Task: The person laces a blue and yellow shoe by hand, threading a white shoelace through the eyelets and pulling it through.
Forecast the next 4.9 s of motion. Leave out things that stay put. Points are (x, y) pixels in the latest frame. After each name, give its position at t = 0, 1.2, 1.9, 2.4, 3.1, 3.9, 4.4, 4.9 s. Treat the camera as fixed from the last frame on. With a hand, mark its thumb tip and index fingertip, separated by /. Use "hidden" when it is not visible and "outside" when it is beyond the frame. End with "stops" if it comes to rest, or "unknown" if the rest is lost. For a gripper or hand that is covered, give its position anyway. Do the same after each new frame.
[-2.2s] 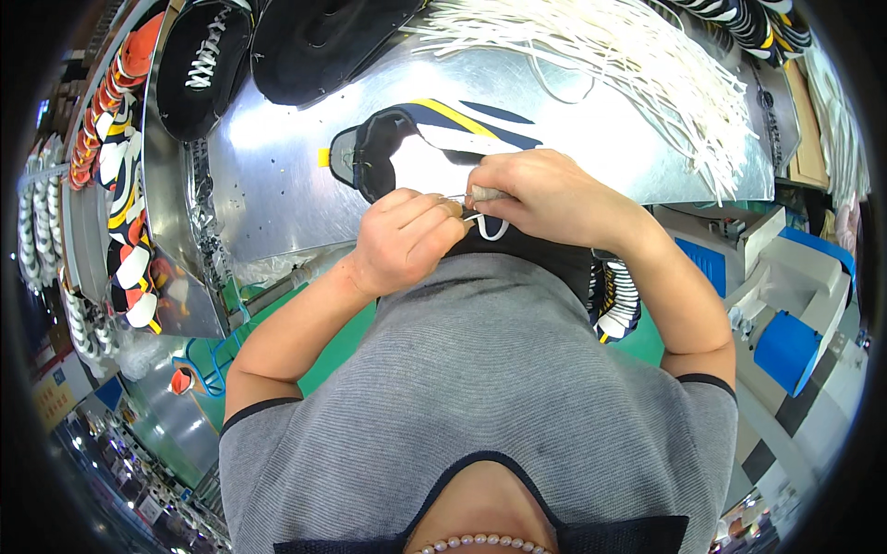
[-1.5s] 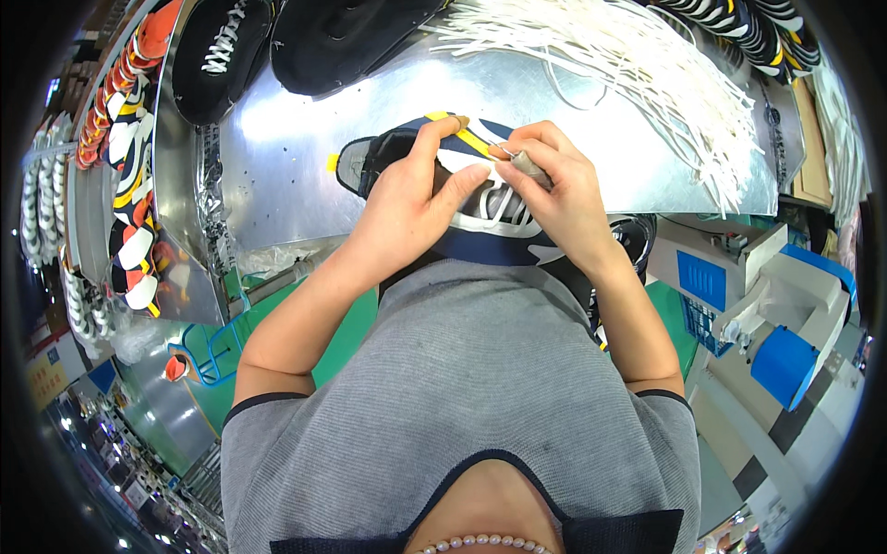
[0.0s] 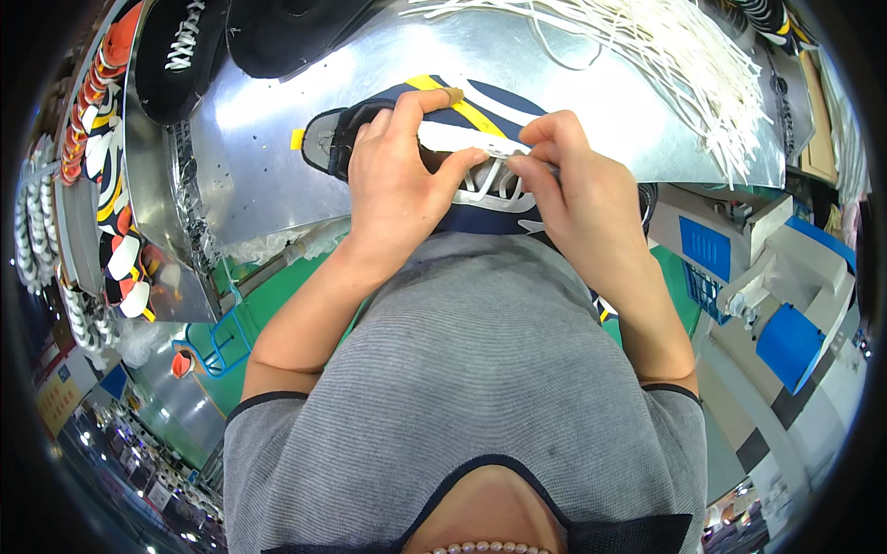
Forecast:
navy, white and yellow shoe upper: (455, 150) (445, 117) (424, 44) (428, 88) (430, 85) (422, 85) (406, 93) (438, 104)
lacing hook tool: (538, 163) (528, 102) (523, 123) (540, 77) (525, 145) (513, 146) (480, 105) (493, 84)
white shoelace: (492, 180) (480, 124) (496, 84) (494, 84) (492, 84) (481, 108) (459, 135) (501, 120)
left hand: (480, 156)/(451, 105) (448, 188)/(441, 111) (459, 108)/(454, 84) (459, 116)/(451, 91) (476, 123)/(448, 109) (458, 140)/(453, 128) (438, 145)/(442, 133) (466, 154)/(467, 137)
right hand: (514, 164)/(537, 141) (523, 112)/(521, 93) (477, 133)/(479, 134) (504, 76)/(507, 63) (507, 144)/(522, 139) (490, 150)/(510, 141) (480, 115)/(481, 103) (762, 9)/outside

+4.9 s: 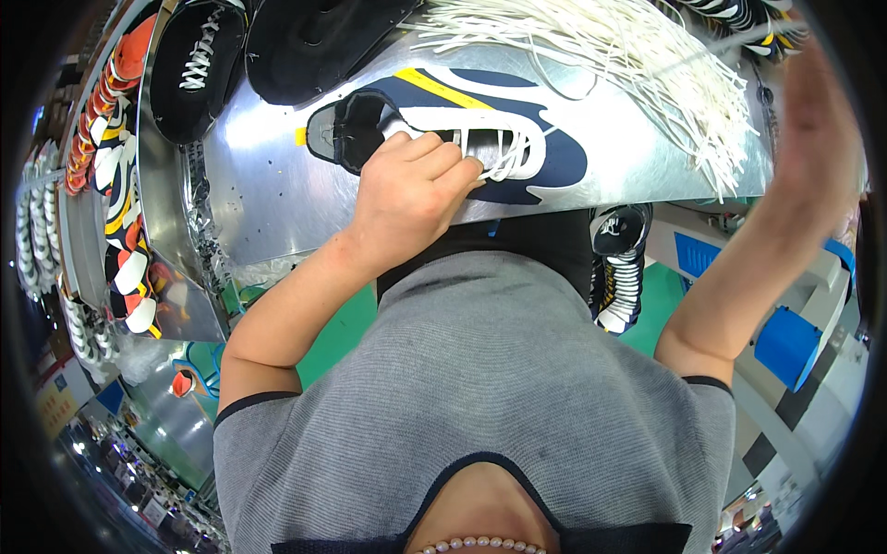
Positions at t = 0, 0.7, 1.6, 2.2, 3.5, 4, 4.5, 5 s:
navy, white and yellow shoe upper: (446, 136) (438, 137) (434, 137) (440, 144) (418, 150) (417, 154) (418, 150) (429, 160)
lacing hook tool: (495, 117) (510, 92) (456, 90) (561, 132) (509, 158) (494, 203) (485, 197) (519, 101)
white shoelace: (506, 152) (489, 146) (463, 144) (476, 144) (453, 151) (459, 139) (462, 156) (464, 154)
left hand: (471, 182)/(473, 167) (475, 120)/(440, 88) (450, 132)/(449, 91) (458, 150)/(443, 96) (433, 179)/(425, 158) (442, 189)/(423, 169) (445, 205)/(435, 175) (424, 222)/(410, 188)
right hand: (735, 35)/(711, 14) (478, 108)/(479, 101) (465, 120)/(472, 101) (523, 132)/(521, 100) (463, 158)/(467, 159) (481, 201)/(493, 190) (475, 198)/(491, 194) (493, 100)/(496, 97)

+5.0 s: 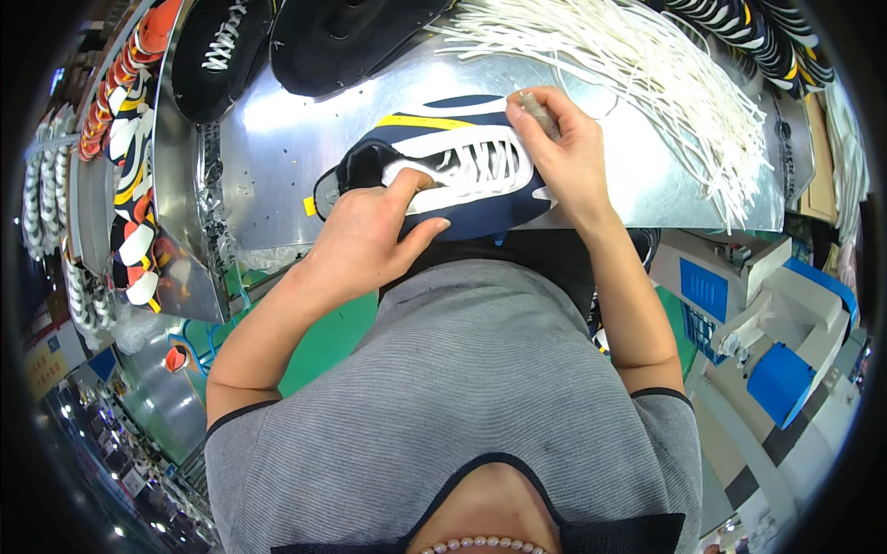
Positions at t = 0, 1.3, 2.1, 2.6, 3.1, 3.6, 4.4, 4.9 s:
navy, white and yellow shoe upper: (443, 166) (235, 188) (231, 31) stops
navy, white and yellow shoe upper: (346, 37) (346, 37) (346, 37) (374, 108) (399, 123) (421, 115) (427, 112) (408, 126)
lacing hook tool: (538, 115) (495, 98) (485, 65) (627, 179) (494, 125) (541, 113) (512, 132) (514, 123)
white shoelace: (478, 163) (285, 206) (231, 22) stops
white shoelace: hidden hidden (485, 88) (556, 256) (465, 152) (499, 126) (482, 168) (480, 165)
left hand: (432, 227)/(422, 192) (251, 191)/(254, 158) (292, 63)/(279, 64) (455, 186)/(456, 122) (403, 114)/(371, 111) (446, 90)/(488, 125) (463, 101)/(477, 110) (466, 133)/(468, 113)
right hand: (512, 112)/(515, 108) (468, 101)/(475, 91) (450, 77)/(451, 71) (607, 186)/(589, 182) (462, 125)/(459, 128) (499, 99)/(494, 103) (503, 135)/(515, 128) (507, 123)/(522, 115)

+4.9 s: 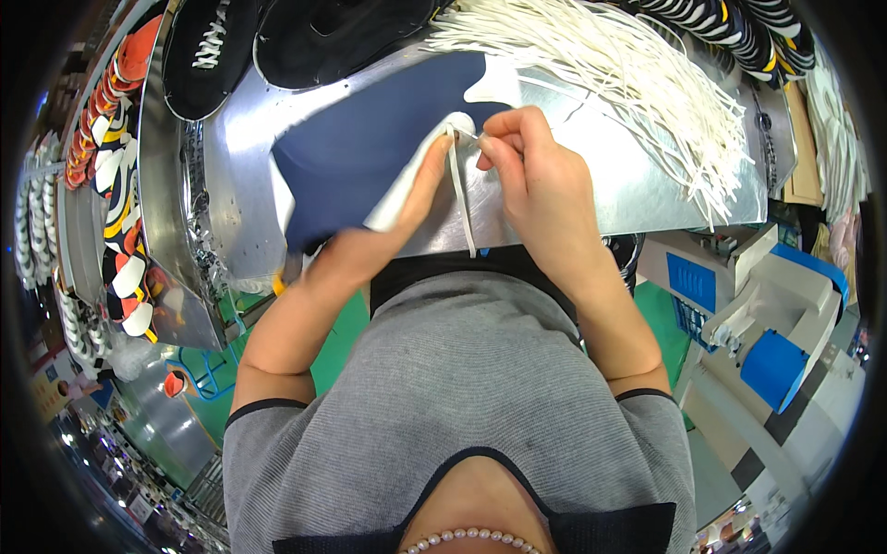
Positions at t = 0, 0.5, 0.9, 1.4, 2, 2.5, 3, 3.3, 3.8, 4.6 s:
navy, white and yellow shoe upper: (388, 152) (381, 144) (368, 131) (345, 105) (371, 157) (386, 154) (396, 148) (394, 156) (368, 145) (381, 140)
lacing hook tool: (492, 144) (550, 108) (516, 104) (475, 194) (488, 139) (477, 109) (477, 170) (492, 154) (518, 125) (523, 131)
white shoelace: (460, 187) (442, 187) (431, 183) (441, 147) (448, 143) (437, 109) (447, 112) (462, 125) (459, 224) (426, 187)
left hand: (445, 157)/(447, 136) (415, 152)/(427, 149) (396, 151)/(395, 133) (371, 143)/(357, 123) (393, 188)/(386, 161) (441, 151)/(419, 152) (438, 160)/(427, 153) (432, 182)/(435, 157) (398, 199)/(404, 175) (358, 148)/(356, 139)
right hand: (485, 144)/(499, 135) (511, 113)/(534, 78) (474, 103)/(490, 91) (443, 217)/(448, 215) (449, 155)/(450, 141) (460, 112)/(475, 93) (465, 170)/(479, 168) (441, 168)/(465, 158) (473, 146)/(507, 105) (478, 134)/(504, 107)

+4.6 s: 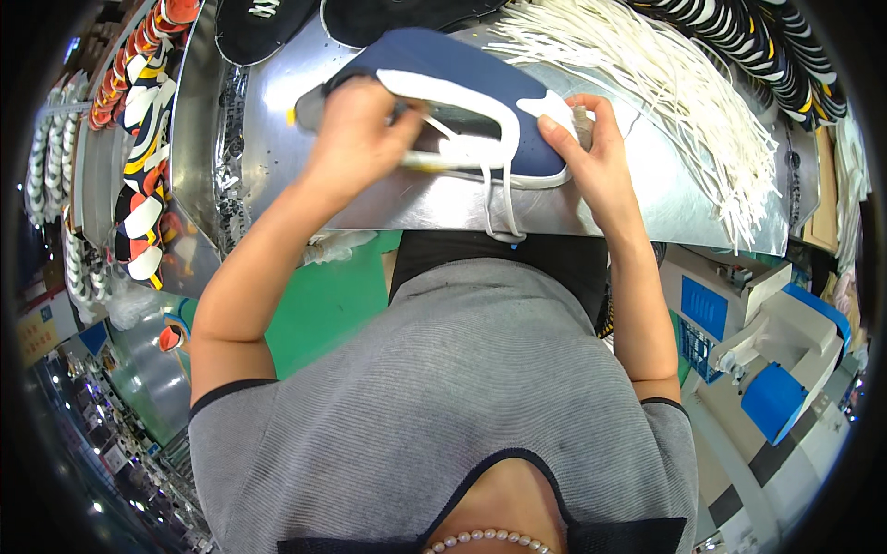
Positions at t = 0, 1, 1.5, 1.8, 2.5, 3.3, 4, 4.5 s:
navy, white and yellow shoe upper: (443, 111) (483, 117) (480, 111) (479, 114) (466, 134) (471, 141) (464, 145) (473, 149)
lacing hook tool: (582, 127) (581, 117) (571, 109) (582, 115) (551, 129) (548, 108) (546, 92) (571, 139)
white shoelace: (478, 166) (541, 137) (512, 132) (529, 137) (521, 167) (527, 175) (509, 122) (537, 157)
left hand: (416, 116)/(415, 106) (524, 101)/(526, 90) (501, 108)/(495, 99) (482, 119)/(476, 94) (511, 131)/(501, 128) (500, 144)/(496, 167) (62, 192)/(86, 109) (498, 181)/(481, 150)
right hand: (541, 122)/(565, 103) (540, 116)/(539, 108) (531, 105)/(526, 94) (544, 105)/(539, 104) (528, 140)/(545, 114) (537, 144)/(544, 139) (545, 90)/(556, 80) (578, 140)/(581, 118)

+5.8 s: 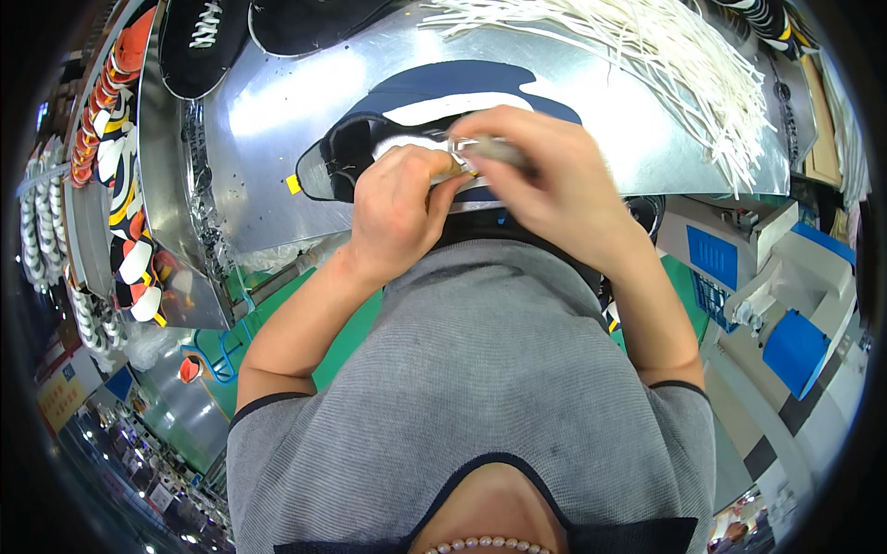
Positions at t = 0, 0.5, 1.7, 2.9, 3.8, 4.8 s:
navy, white and yellow shoe upper: (437, 132) (430, 140) (444, 149) (433, 141) (452, 127) (428, 94)
lacing hook tool: (496, 154) (503, 146) (722, 54) (499, 139) (579, 140) (520, 232)
white shoelace: (462, 157) (466, 167) (513, 171) (477, 157) (512, 126) (490, 126)
left hand: (460, 178)/(448, 165) (460, 192)/(451, 184) (467, 204)/(453, 189) (459, 147)/(444, 111) (491, 193)/(488, 140) (462, 130)/(449, 100)
right hand: (479, 150)/(482, 141) (492, 156)/(484, 129) (609, 62)/(600, 51) (489, 149)/(504, 131) (549, 135)/(557, 129) (486, 251)/(493, 240)

